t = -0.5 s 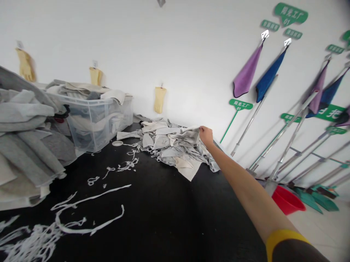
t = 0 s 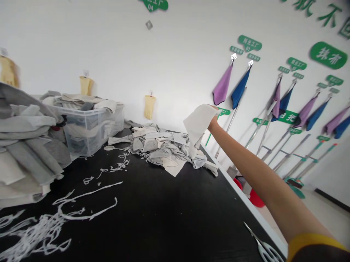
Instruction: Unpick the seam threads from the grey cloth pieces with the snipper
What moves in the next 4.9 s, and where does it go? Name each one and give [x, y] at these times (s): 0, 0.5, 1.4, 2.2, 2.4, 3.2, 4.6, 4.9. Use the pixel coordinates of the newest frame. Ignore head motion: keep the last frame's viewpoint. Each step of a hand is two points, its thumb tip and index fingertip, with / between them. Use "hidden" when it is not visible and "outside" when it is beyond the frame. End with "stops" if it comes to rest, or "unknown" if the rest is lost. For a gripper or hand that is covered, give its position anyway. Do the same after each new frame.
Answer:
blue thread snipper: hidden outside [135, 258] [136, 224] [122, 228] [126, 179] outside outside
light grey cloth piece: [185, 148] [204, 173] [206, 232] outside outside [178, 240] [198, 259] outside

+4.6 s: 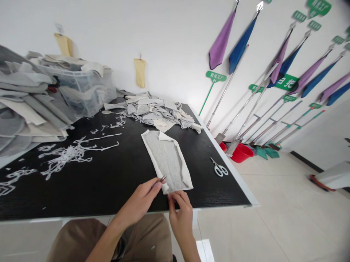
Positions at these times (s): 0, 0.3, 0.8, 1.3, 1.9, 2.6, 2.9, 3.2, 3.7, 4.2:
blue thread snipper: [159, 182] [153, 209] [163, 214] [167, 209] [170, 202] stops
white seam thread: hidden [171, 206] [177, 198] stops
left hand: [162, 183]/[166, 184] [152, 200]/[159, 208] [164, 205]/[169, 213] [167, 201]/[168, 214] [171, 200]/[170, 216] [171, 199]/[171, 208] [171, 200]/[172, 206] [170, 200]/[172, 205] stops
right hand: [172, 197]/[167, 197] [174, 199]/[171, 202] [178, 200]/[175, 202] [178, 201]/[175, 205] [179, 203]/[176, 205] stops

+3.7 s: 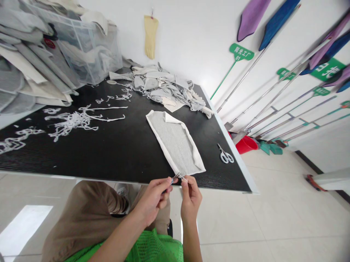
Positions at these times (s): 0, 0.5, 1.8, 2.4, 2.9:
blue thread snipper: [174, 178] [175, 178] [175, 184] [176, 183] [159, 197]
white seam thread: [182, 178] [183, 178] [186, 182] [185, 184] [192, 185]
left hand: [175, 178]/[177, 183] [176, 179]/[177, 183] [179, 178]/[175, 187] [179, 179]/[178, 184] [161, 189]/[164, 197]
right hand: [185, 182]/[182, 182] [185, 183]/[182, 182] [187, 186]/[184, 185] [187, 186]/[184, 184] [193, 187]/[191, 186]

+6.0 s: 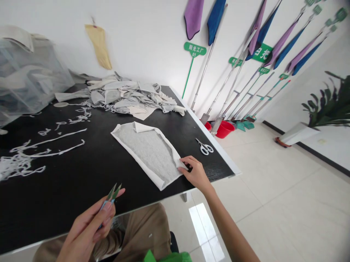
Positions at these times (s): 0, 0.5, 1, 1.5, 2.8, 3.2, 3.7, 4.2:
blue thread snipper: [109, 202] [107, 204] [105, 205] [107, 170] [123, 131] [123, 132] [130, 122] [135, 123]
right hand: [181, 168]/[179, 162] [187, 161]/[185, 159] [189, 159]/[187, 157] [193, 159]/[192, 157] [134, 129]/[134, 129] [139, 119]/[140, 121] [144, 117]/[144, 119] [144, 117]/[144, 119]

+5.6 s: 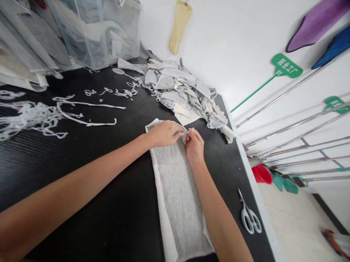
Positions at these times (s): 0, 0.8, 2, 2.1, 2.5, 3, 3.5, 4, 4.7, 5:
blue thread snipper: [179, 132] [152, 118] [96, 203] [97, 203] [96, 203] [94, 204] [96, 204] [94, 206] [96, 206] [98, 204]
light grey cloth piece: [179, 193] [179, 196] [157, 176] [157, 176] [157, 176] [157, 176] [157, 176] [157, 176] [157, 176] [162, 203]
left hand: [182, 133]/[184, 135] [157, 119]/[161, 116] [96, 207]/[114, 193] [96, 207]/[115, 193] [93, 210]/[114, 193] [91, 212]/[112, 195] [93, 211]/[113, 194] [93, 212]/[113, 194] [95, 212]/[115, 195] [100, 208]/[117, 192]
right hand: [191, 129]/[189, 131] [192, 128]/[188, 130] [80, 111]/[82, 114] [77, 114]/[79, 117] [60, 114]/[60, 116] [33, 113]/[24, 117] [42, 118]/[17, 123] [36, 102]/[26, 101] [161, 134]/[162, 130] [150, 124]/[156, 125]

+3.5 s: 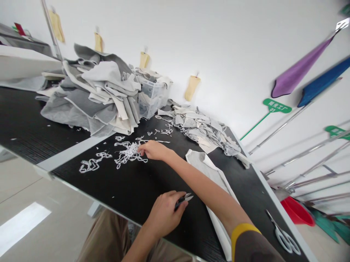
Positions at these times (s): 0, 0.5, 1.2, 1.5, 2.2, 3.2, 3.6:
blue thread snipper: [183, 199] [183, 200] [183, 201] [183, 200] [183, 200] [198, 156] [198, 158]
light grey cloth piece: [214, 183] [214, 183] [214, 183] [217, 202] [219, 199] [231, 196] [232, 189]
left hand: [186, 201]/[188, 195] [186, 202]/[189, 195] [186, 202]/[189, 196] [187, 201]/[189, 195] [188, 200]/[189, 194] [204, 151]/[200, 157] [203, 153]/[200, 159]
right hand: [146, 152]/[137, 155] [155, 145]/[150, 145] [199, 161]/[198, 157] [189, 153]/[191, 154] [198, 151]/[196, 152] [210, 151]/[207, 152] [210, 151]/[207, 152]

